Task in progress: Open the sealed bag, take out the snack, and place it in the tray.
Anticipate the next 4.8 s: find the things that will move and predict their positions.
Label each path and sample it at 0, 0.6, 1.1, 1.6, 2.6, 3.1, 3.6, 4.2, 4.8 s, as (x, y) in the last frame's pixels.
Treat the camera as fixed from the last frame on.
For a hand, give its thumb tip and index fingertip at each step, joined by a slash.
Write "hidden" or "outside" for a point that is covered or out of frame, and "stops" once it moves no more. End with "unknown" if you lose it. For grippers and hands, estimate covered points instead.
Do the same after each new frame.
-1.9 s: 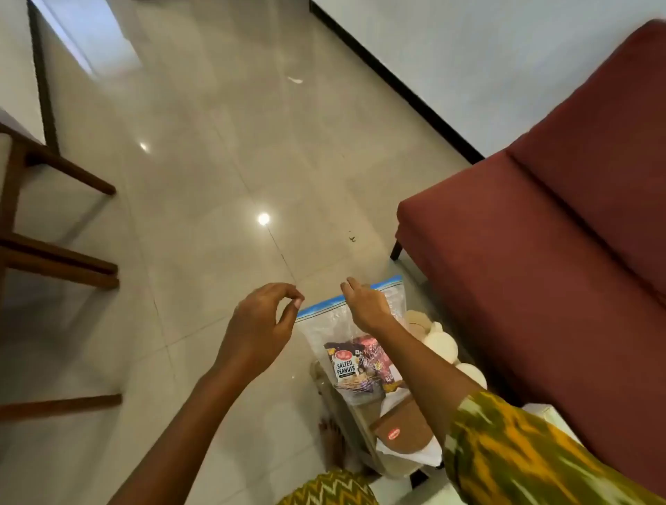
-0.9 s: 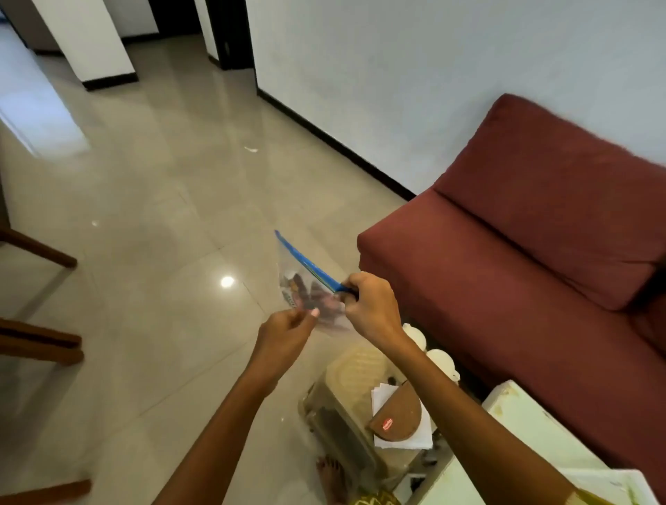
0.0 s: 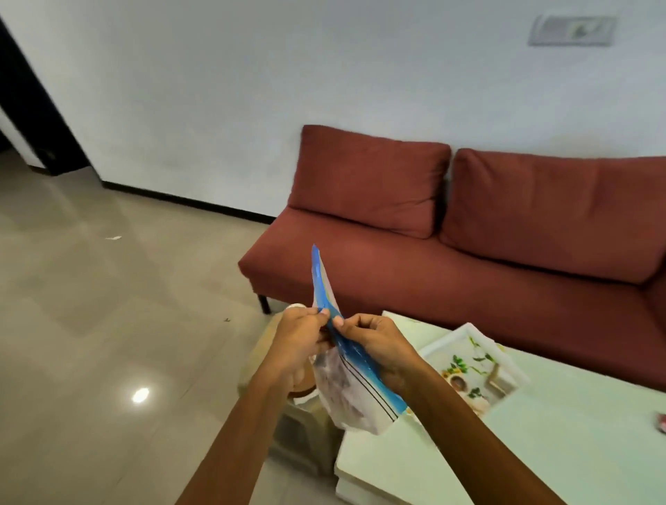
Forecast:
clear zip bag with blue seal: (352, 380) (660, 474) outside outside outside outside outside outside (577, 381)
dark salted peanuts packet: hidden hidden hidden hidden outside outside outside outside (620, 347)
red and yellow aloo bhujia packet: hidden hidden hidden hidden outside hidden hidden hidden (563, 373)
left hand: (327, 311)/(341, 317) (619, 404)/(616, 393) outside outside outside outside outside outside (531, 350)/(524, 346)
right hand: (333, 320)/(333, 335) (634, 399)/(622, 402) outside outside outside outside outside outside (637, 343)/(635, 342)

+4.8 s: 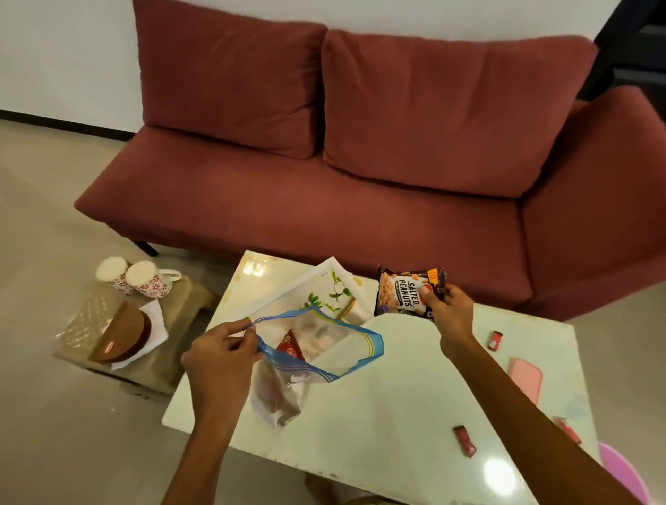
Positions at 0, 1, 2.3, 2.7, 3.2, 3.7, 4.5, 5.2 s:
clear zip bag with blue seal: (304, 356) (295, 316) (340, 321) (313, 317) (281, 278) (279, 280) (288, 303) (315, 331)
dark salted peanuts packet: (408, 293) (365, 302) (356, 293) stops
red and yellow aloo bhujia packet: (289, 349) (283, 319) (318, 314) (313, 293) (362, 240) (349, 273) (335, 268) (335, 268)
red and yellow aloo bhujia packet: hidden hidden hidden hidden (263, 270) (278, 279) (282, 291) (307, 332)
left hand: (252, 326)/(250, 320) (251, 309)/(248, 304) (299, 300)/(292, 286) (272, 274)/(268, 270) (233, 259)/(236, 259) (235, 278)/(231, 278) (252, 290)/(246, 277) (270, 310)/(263, 296)
right hand: (422, 288)/(426, 286) (365, 293)/(380, 292) (321, 310)/(336, 299) (328, 288)/(331, 294) (371, 236)/(376, 237) (351, 265)/(355, 263) (300, 276)/(297, 278) (301, 325)/(313, 321)

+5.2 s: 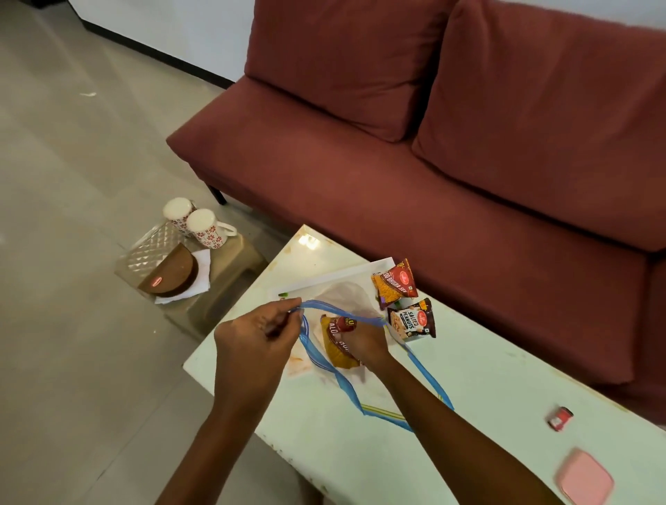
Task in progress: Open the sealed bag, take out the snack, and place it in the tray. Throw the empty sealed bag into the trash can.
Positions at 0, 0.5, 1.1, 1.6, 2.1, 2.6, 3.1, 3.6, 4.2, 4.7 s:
clear zip bag with blue seal: (349, 359) (337, 339) (323, 317) (326, 331) (333, 332) (344, 320) (337, 269) (373, 206) (334, 191) (439, 286)
red and yellow aloo bhujia packet: (339, 339) (355, 315) (401, 295) (392, 313) stops
left hand: (303, 315)/(300, 295) (285, 310)/(280, 294) (269, 297)/(267, 292) (287, 310)/(286, 306) (283, 306)/(280, 298) (294, 291)/(300, 287) (337, 246)/(338, 204) (351, 201)/(325, 169) (310, 218)/(295, 122) (385, 161)/(518, 216)
right hand: (335, 328)/(350, 326) (361, 318)/(350, 300) (400, 287)/(408, 282) (390, 300)/(395, 291) (392, 297)/(401, 280) (335, 387)/(398, 289) (345, 246)/(352, 189) (303, 213)/(317, 180) (207, 292)/(431, 69) (517, 273)/(500, 241)

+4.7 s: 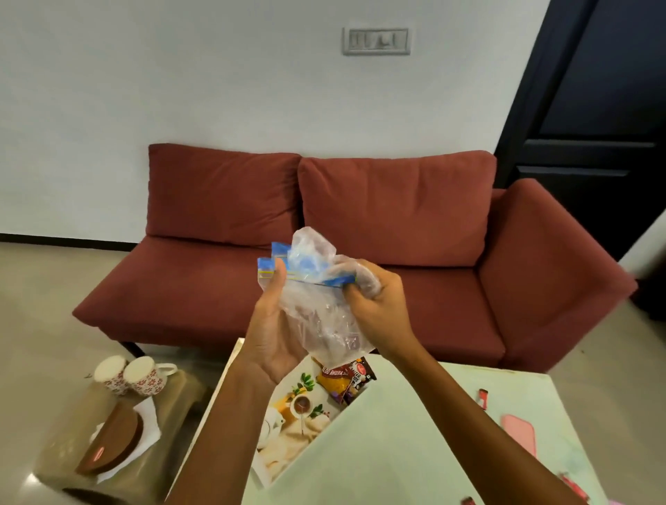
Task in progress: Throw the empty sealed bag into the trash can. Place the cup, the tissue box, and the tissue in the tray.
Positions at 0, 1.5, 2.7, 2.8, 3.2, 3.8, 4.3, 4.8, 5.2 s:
clear zip bag with blue seal: (321, 297) outside outside outside outside hidden hidden hidden hidden
white mug with red flowers: (146, 376) (146, 376) (146, 376) (146, 376) (146, 376) (146, 376) (146, 376) (141, 374) (159, 374)
left hand: (287, 262)/(336, 266) outside (615, 440)/(619, 435) (601, 432)/(605, 427) (409, 401)/(419, 399) outside (49, 380)/(44, 376) (102, 362)/(85, 360) (125, 374)/(110, 353)
right hand: (344, 283)/(327, 273) outside (664, 485)/outside (645, 458)/(652, 447) (484, 387)/(491, 366) (131, 367)/(144, 348) (109, 365)/(137, 350) (127, 342)/(146, 367) (126, 354)/(156, 370)

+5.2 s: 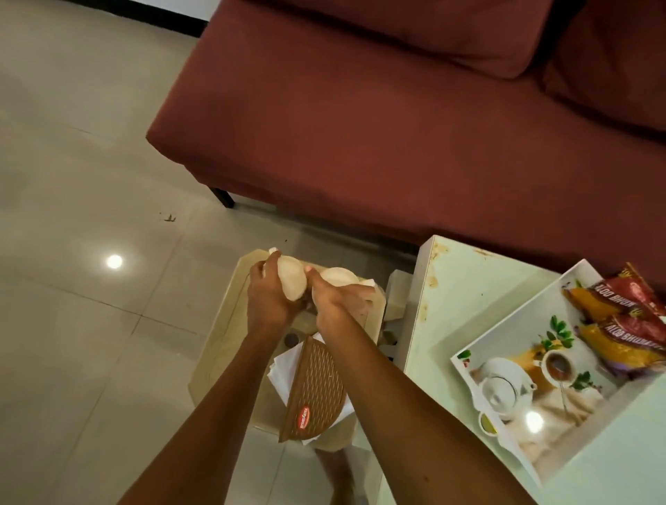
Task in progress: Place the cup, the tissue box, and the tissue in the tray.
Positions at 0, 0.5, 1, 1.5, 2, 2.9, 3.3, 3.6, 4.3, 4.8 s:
white mug with red flowers: (288, 278) (293, 279) (475, 349) (565, 349) (566, 341) stops
white mug with red flowers: (339, 283) (362, 289) (560, 391) (606, 381) (603, 379) (608, 391) stops
brown semicircular tissue holder: (314, 389) (314, 389) (314, 389) (314, 389) (314, 389) (314, 389) (318, 380) (315, 375) (373, 374) (537, 398)
left hand: (315, 296)/(275, 249) (323, 301)/(281, 249) (519, 395)/(492, 320) (580, 387)/(598, 331) (576, 372)/(596, 323) (565, 407)/(526, 346) (369, 408)/(333, 373) (319, 405)/(294, 375) (359, 394)/(353, 365) (468, 399)/(464, 375)
right hand: (309, 260)/(350, 287) (334, 283)/(387, 283) (562, 408)/(610, 385) (616, 387)/(652, 392) (607, 378)/(646, 392) (565, 397)/(580, 383) (386, 403)/(387, 393) (341, 397)/(345, 390) (400, 400)/(413, 370) (553, 425)/(574, 400)

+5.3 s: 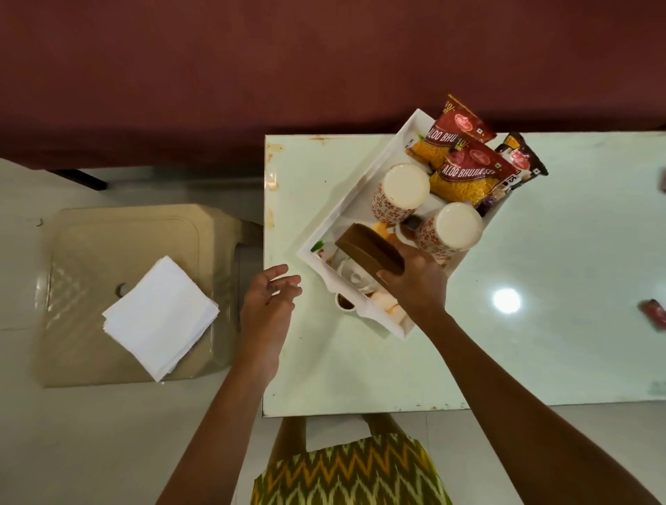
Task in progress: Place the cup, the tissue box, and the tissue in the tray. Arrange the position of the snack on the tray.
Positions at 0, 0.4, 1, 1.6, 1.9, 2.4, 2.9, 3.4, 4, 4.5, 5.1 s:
stack of white tissues: (160, 318) (160, 318) (179, 311) (192, 305) (235, 290) (314, 274) (383, 268) (390, 254) (383, 259) (393, 260) (393, 260)
left hand: (294, 281)/(292, 264) (259, 295)/(256, 280) (147, 341)/(119, 350) (158, 321)/(146, 318) (192, 306)/(194, 299) (265, 274)/(274, 260) (338, 253)/(349, 253) (363, 247)/(362, 228) (349, 237)/(352, 223) (352, 274)/(339, 245) (360, 300)/(338, 286)
right hand: (379, 269)/(392, 237) (310, 289)/(327, 268) (173, 303)/(201, 278) (192, 302)/(200, 292) (240, 302)/(241, 285) (339, 286)/(341, 264) (420, 293)/(413, 282) (422, 283)/(426, 277) (414, 296)/(411, 289) (415, 305)/(425, 275) (495, 250)/(512, 226)

